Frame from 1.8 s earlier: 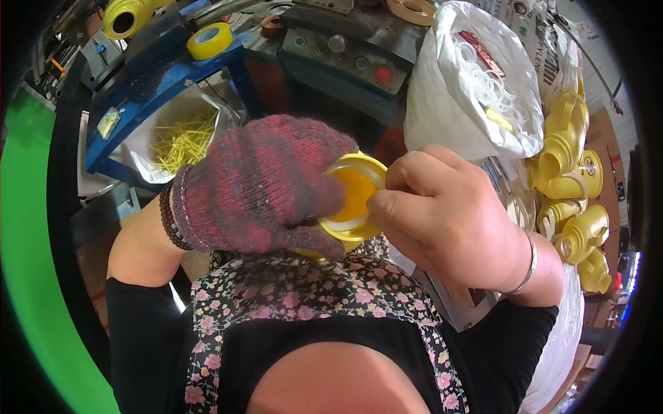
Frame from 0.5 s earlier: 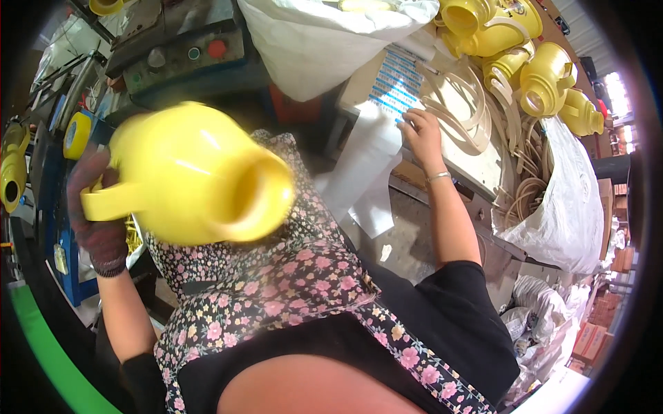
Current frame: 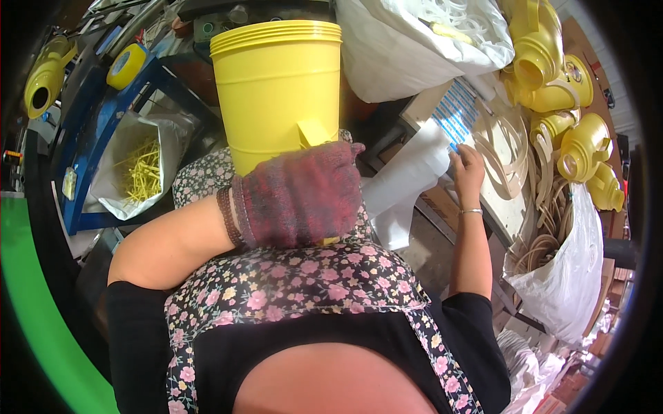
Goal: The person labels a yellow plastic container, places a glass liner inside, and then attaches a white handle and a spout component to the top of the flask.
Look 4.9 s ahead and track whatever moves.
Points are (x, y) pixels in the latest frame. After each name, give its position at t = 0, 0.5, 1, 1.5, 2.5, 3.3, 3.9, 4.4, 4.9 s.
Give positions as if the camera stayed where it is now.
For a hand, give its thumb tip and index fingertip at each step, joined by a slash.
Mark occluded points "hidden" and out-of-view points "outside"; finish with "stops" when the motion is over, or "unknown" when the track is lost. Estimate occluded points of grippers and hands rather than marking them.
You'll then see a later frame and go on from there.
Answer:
yellow plastic flask shell: (282, 114) (277, 117) (195, 120) (222, 87) (35, 86) hidden hidden hidden hidden
yellow plastic flask shell: (49, 78) (49, 78) (49, 78) (41, 79) (105, 249) (126, 196) (375, 85) (407, 53) outside
yellow plastic flask shell: outside outside outside outside outside outside outside outside (88, 185)
blue and white barcode sticker: (454, 148) (387, 115) (207, 89) hidden hidden hidden hidden hidden hidden
left hand: (339, 205)/(336, 206) (338, 198)/(341, 190) (269, 161)/(277, 150) (64, 97)/(54, 88) (105, 308)/(105, 298) (81, 260)/(80, 234) outside outside (51, 239)/(35, 223)
right hand: (453, 156)/(458, 148) (404, 114)/(415, 62) (308, 113)/(323, 65) (338, 111)/(319, 101) (47, 65)/(57, 66) (220, 179)/(212, 47) (445, 202)/(411, 173) (464, 187)/(426, 157) (388, 61)/(350, 49)

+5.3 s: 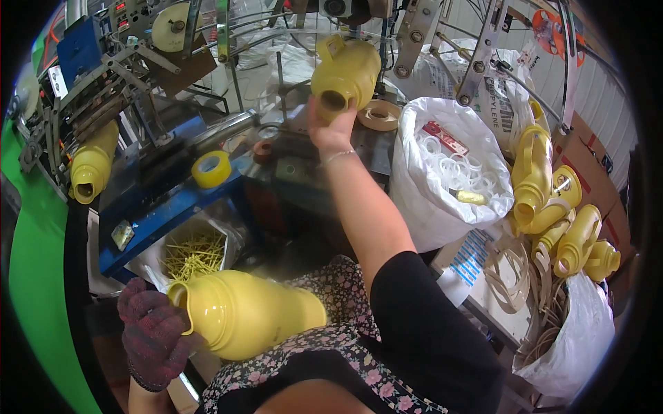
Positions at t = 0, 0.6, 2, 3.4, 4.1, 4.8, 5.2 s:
yellow plastic flask shell: (249, 314) (299, 322) (325, 314) (317, 289) (314, 305) (364, 273) (564, 222)
beige curved carry handle: hidden hidden (397, 234) (288, 180) (291, 192) (308, 275) (598, 226)
left hand: (190, 337)/(178, 322) (220, 321)/(239, 289) (368, 237)/(405, 189) (269, 242)/(269, 229) (282, 231)/(283, 224) (258, 262)/(282, 258) (333, 258)/(341, 251)
right hand: (353, 97)/(331, 92) (366, 271)/(358, 265) (439, 247)/(436, 232) (338, 227)/(333, 221) (331, 292)/(357, 210) (435, 278)/(449, 203) (584, 299)/(584, 287)

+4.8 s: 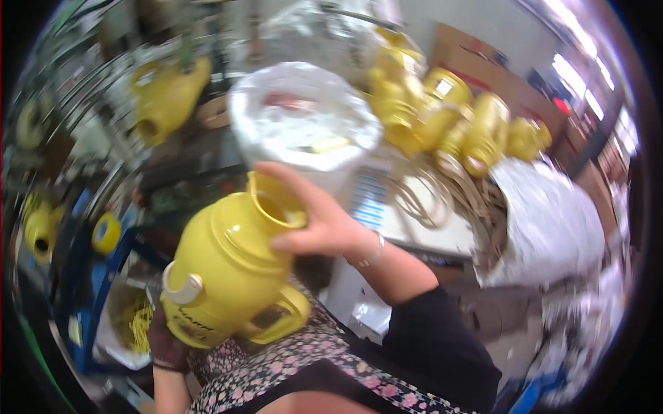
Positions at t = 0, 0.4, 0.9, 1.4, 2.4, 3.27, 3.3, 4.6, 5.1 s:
yellow plastic flask shell: (230, 269) (446, 120) (475, 86) (469, 94) stops
yellow plastic flask shell: (397, 88) (397, 88) (397, 88) (408, 133) (364, 125) (419, 77) (419, 75) hidden hidden
beige curved carry handle: (184, 292) (497, 108) hidden hidden hidden hidden hidden hidden hidden
left hand: (160, 298)/(179, 285) (205, 266)/(213, 257) (208, 281)/(206, 267) (197, 285)/(195, 272) (249, 256)/(252, 241) (297, 196)/(290, 171) (285, 203)/(278, 178) outside unknown
right hand: (275, 249)/(265, 167) (520, 186)/(513, 173) (468, 116)/(483, 97) (411, 151)/(428, 136) (379, 94)/(381, 87) (425, 124)/(432, 116) (423, 111)/(438, 106) (273, 237)/(271, 228) (277, 250)/(274, 246)

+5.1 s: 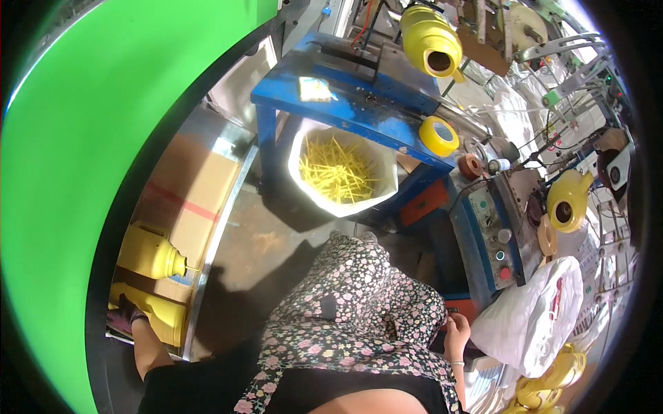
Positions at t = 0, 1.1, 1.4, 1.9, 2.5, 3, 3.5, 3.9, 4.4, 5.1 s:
yellow plastic flask shell: (153, 313) (402, 313) (393, 283) (407, 267) (427, 293) (420, 231) (443, 229) (408, 191) (411, 209) (512, 351)
yellow-handled knife: (533, 336) (533, 336) (533, 336) (532, 325) (471, 323) (471, 298) (446, 277) (476, 298) hidden hidden
yellow plastic sprue: hidden hidden (388, 264) (389, 251) (434, 316) (416, 251) (431, 276) hidden hidden hidden
left hand: (120, 297)/(107, 302) (354, 263)/(364, 244) (339, 229)/(345, 211) (345, 242)/(348, 206) (376, 278)/(386, 248) (352, 235)/(366, 219) (374, 223)/(395, 212) (344, 181)/(350, 161) (334, 196)/(341, 161) (448, 364)/(508, 324)
right hand: (449, 317)/(451, 312) (404, 333)/(420, 320) (436, 320)/(450, 301) (534, 338)/(538, 330) (480, 333)/(485, 318) (470, 314)/(472, 301) (462, 290)/(461, 285) (480, 314)/(490, 299) (532, 322)/(541, 310) (539, 334)/(542, 326)

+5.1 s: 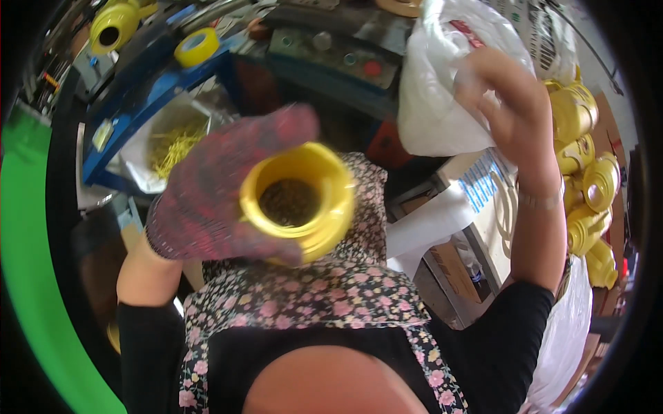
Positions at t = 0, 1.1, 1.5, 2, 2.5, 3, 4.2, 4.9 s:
yellow plastic flask shell: (116, 24) (116, 24) (116, 24) (116, 24) (116, 24) (116, 24) (53, 133) (102, 235)
yellow plastic flask shell: (298, 202) (326, 238) (260, 207) (314, 153) (310, 140) (215, 148) (232, 21) (101, 29)
blue and white barcode sticker: hidden hidden hidden (471, 196) (357, 141) (155, 117) hidden hidden
white plastic ring: (468, 81) (267, 181) (231, 203) hidden hidden hidden hidden hidden
left hand: (291, 262)/(307, 143) (304, 276)/(325, 249) (199, 213)/(195, 163) (315, 175)/(336, 157) (350, 250)/(363, 247) (222, 132)/(231, 105) (63, 200)/(53, 191) (108, 282)/(100, 274)
right hand: (456, 94)/(452, 79) (367, 246)/(367, 237) (498, 187)/(503, 177) (462, 188)/(463, 183) (363, 141)/(386, 84) (315, 203)/(318, 138) (324, 28)/(322, 21) (110, 18)/(117, 27)

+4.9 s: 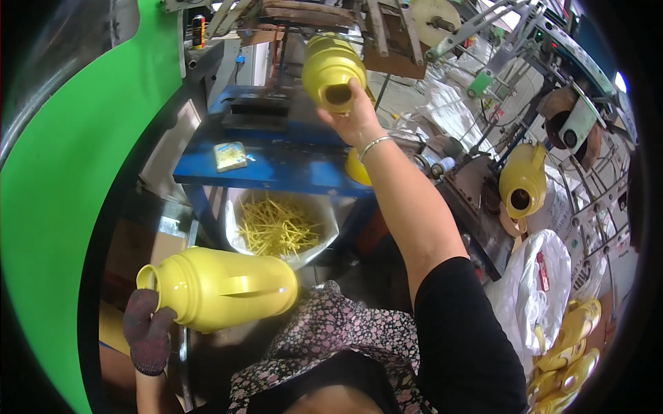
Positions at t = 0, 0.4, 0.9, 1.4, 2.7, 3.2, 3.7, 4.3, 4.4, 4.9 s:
yellow plastic flask shell: (223, 290) (366, 314) (495, 309) (500, 326) (543, 212) (543, 212) hidden hidden hidden hidden
yellow plastic flask shell: (523, 181) (523, 181) (523, 181) (485, 197) (358, 309) (439, 347) (429, 342) (427, 351) (431, 356) (438, 355)
yellow plastic flask shell: (334, 72) (320, 80) (320, 80) (320, 80) (320, 80) (320, 80) (320, 80) hidden hidden hidden
beige curved carry handle: hidden hidden hidden hidden (512, 392) (538, 348) (511, 253) (485, 251) (484, 252) (495, 255)
blue and white barcode sticker: hidden hidden (477, 276) (492, 289) (375, 370) hidden hidden hidden hidden hidden
left hand: (168, 313)/(163, 300) (299, 314)/(327, 296) (474, 224)/(481, 211) (429, 226)/(429, 205) (353, 277)/(368, 251) (464, 374)/(502, 344) (464, 273)/(461, 262) (440, 291)/(440, 282) (437, 295)/(437, 286) (449, 301)/(450, 288)
right hand: (352, 77)/(339, 86) (323, 310)/(347, 222) (475, 394)/(470, 369) (485, 404)/(475, 382) (493, 398)/(499, 398) (528, 376)/(538, 371) (488, 306)/(488, 293) (467, 310)/(466, 311) (468, 314)/(467, 314) (485, 320)/(475, 321)

